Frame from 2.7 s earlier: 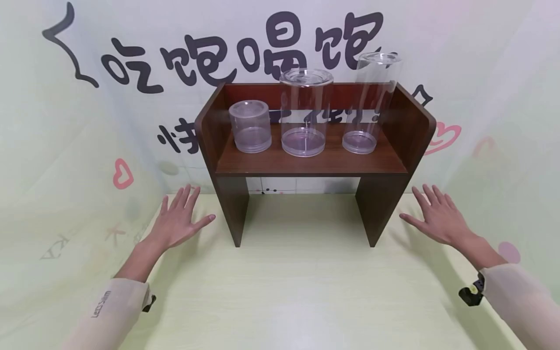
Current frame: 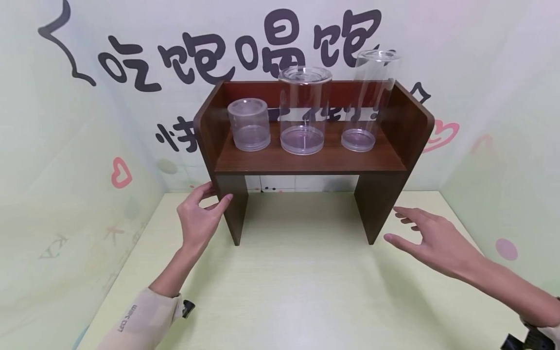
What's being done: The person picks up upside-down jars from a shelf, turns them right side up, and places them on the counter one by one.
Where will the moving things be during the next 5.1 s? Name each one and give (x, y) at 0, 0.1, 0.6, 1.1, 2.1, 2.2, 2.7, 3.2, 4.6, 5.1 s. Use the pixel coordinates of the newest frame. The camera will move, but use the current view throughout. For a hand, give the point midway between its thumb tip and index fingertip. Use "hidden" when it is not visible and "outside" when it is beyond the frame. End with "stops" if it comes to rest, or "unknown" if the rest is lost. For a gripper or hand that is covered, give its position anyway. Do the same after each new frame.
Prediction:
tall narrow clear jar: (367, 102) (367, 102) (367, 102) (367, 102) (367, 102) (367, 102) (367, 102) (368, 101) (386, 136) (367, 169)
right hand: (383, 223) (381, 220) (374, 206) (369, 173) (383, 78) (383, 75) (373, 62) (368, 60) (404, 99) (391, 142)

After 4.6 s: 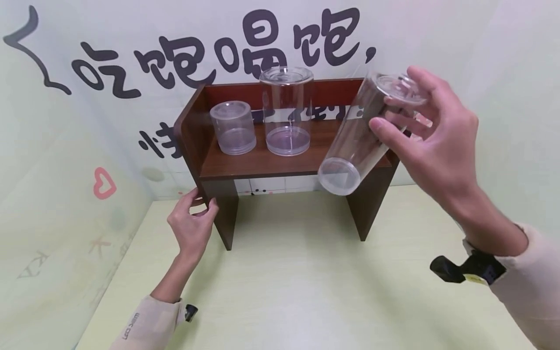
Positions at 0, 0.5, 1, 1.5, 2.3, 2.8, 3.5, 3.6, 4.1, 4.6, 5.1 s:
tall narrow clear jar: (367, 134) (351, 168) (335, 182) (325, 189) (308, 204) (302, 211) (289, 214) (286, 214) (270, 221) (252, 231) (236, 242)
left hand: (201, 192) (202, 193) (202, 193) (194, 196) (258, 218) (257, 218) (250, 216) (251, 217) (245, 217) (234, 223) (221, 230)
right hand: (382, 96) (372, 139) (364, 159) (357, 173) (335, 191) (326, 204) (309, 214) (310, 214) (328, 218) (365, 210) (380, 192)

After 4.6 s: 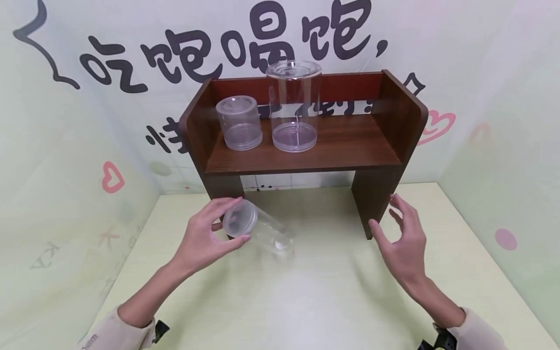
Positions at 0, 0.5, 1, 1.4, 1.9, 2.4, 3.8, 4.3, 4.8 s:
tall narrow clear jar: (257, 228) (241, 239) (226, 246) (218, 251) (213, 253) (215, 257) stops
left hand: (239, 220) (226, 226) (215, 232) (209, 237) (204, 240) (201, 235) (228, 153) (236, 132) (237, 117)
right hand: (373, 209) (389, 190) (385, 181) stops

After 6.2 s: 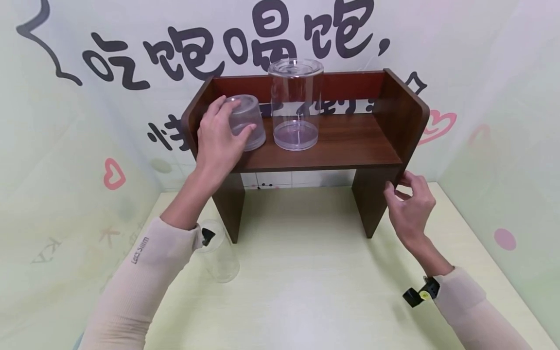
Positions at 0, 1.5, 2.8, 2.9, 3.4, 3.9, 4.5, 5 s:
short frosted jar: (243, 122) (262, 160) (306, 202) (310, 204) (320, 216) (327, 225) (338, 234) (353, 245)
left hand: (239, 115) (252, 157) (285, 200) (288, 201) (295, 208) (301, 221) (266, 208) (219, 193)
right hand: (386, 178) (386, 177) (333, 218) (328, 219) (325, 219) (325, 224) (333, 230) (345, 240)

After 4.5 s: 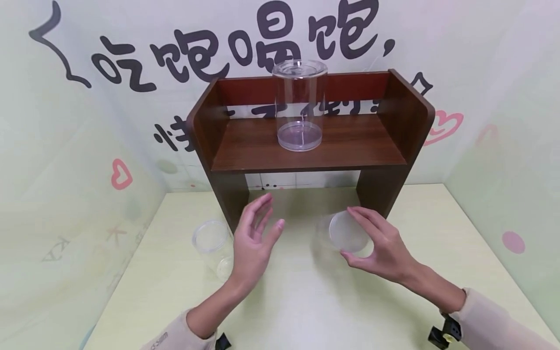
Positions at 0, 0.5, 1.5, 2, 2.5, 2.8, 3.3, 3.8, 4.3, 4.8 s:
short frosted jar: (342, 235) (357, 246) (384, 259) stops
left hand: (269, 209) (223, 193) (207, 177) stops
right hand: (337, 231) (349, 242) (372, 255) (376, 253) (378, 251) (377, 249) (370, 230) (358, 189) (338, 135) (308, 95)

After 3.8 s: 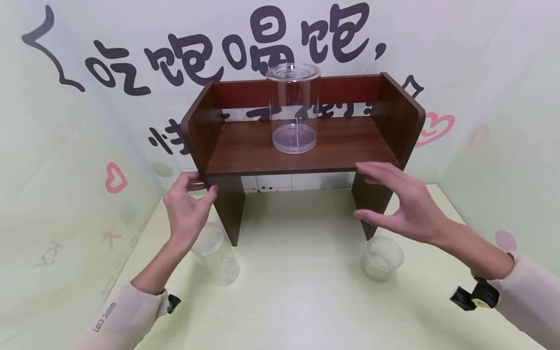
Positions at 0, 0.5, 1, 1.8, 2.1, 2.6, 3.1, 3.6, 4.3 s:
large wide clear jar: (294, 109) (294, 109) (294, 109) (292, 108) (292, 108) (299, 108) (307, 117) (321, 127) (343, 155)
right hand: (350, 190) (331, 137) (301, 98) (279, 88) (279, 87) (287, 87) (298, 97) (316, 107) (346, 139)

